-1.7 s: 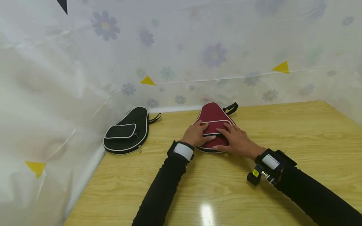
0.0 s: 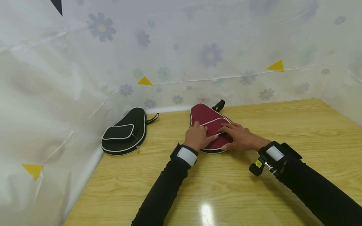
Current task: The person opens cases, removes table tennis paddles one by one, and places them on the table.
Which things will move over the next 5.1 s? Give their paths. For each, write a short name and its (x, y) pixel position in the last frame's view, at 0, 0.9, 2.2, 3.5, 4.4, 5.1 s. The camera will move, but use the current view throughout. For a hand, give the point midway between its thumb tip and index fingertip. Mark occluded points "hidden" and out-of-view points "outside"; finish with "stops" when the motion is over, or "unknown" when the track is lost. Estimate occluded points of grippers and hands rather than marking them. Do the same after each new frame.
left hand: (213, 133) (214, 143) (215, 145) (220, 141) (215, 145) (212, 144)
right hand: (221, 140) (229, 136) (217, 145) (223, 145) (220, 149) (214, 132)

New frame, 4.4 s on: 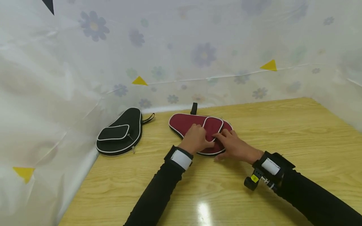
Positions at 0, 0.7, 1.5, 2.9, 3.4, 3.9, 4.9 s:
left hand: (210, 144) (207, 143) (206, 142) (202, 139) (199, 137) (196, 131) (200, 138)
right hand: (215, 148) (209, 131) (210, 130) (216, 133) (214, 134) (216, 138) (215, 144)

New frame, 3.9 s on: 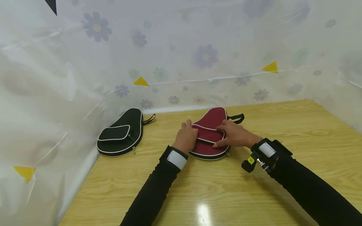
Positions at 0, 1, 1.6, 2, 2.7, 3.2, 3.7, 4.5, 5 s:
red table tennis paddle case: (211, 133) (211, 133) (214, 134) (216, 135) (218, 136) (217, 135) stops
left hand: (197, 132) (201, 139) (200, 136) (198, 133) (198, 132) (198, 133) (200, 132) (193, 156) (191, 156)
right hand: (217, 139) (216, 145) (214, 147) (212, 147) (209, 146) (207, 144) (205, 141) (204, 130) (204, 128)

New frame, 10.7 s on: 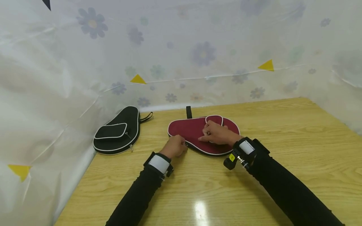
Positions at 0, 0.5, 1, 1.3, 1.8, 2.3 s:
right hand: (207, 140) (208, 132) (209, 132) (209, 132) (210, 132) (213, 129)

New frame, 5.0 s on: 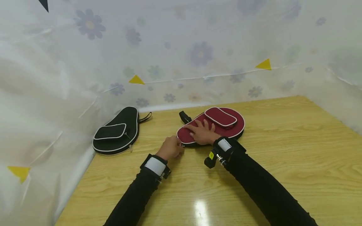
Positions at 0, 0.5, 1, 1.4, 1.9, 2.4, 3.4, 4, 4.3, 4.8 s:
red table tennis paddle case: (212, 126) (212, 126) (211, 125) (211, 124) (210, 125) (210, 125) (206, 124) (202, 124) stops
left hand: (183, 151) (183, 152) (183, 153) (182, 152) (182, 153) (183, 152) (186, 152) (189, 152) stops
right hand: (189, 130) (189, 130) (187, 132) (186, 133) (188, 134) (190, 130) (190, 134) (192, 136) (193, 138) (196, 132)

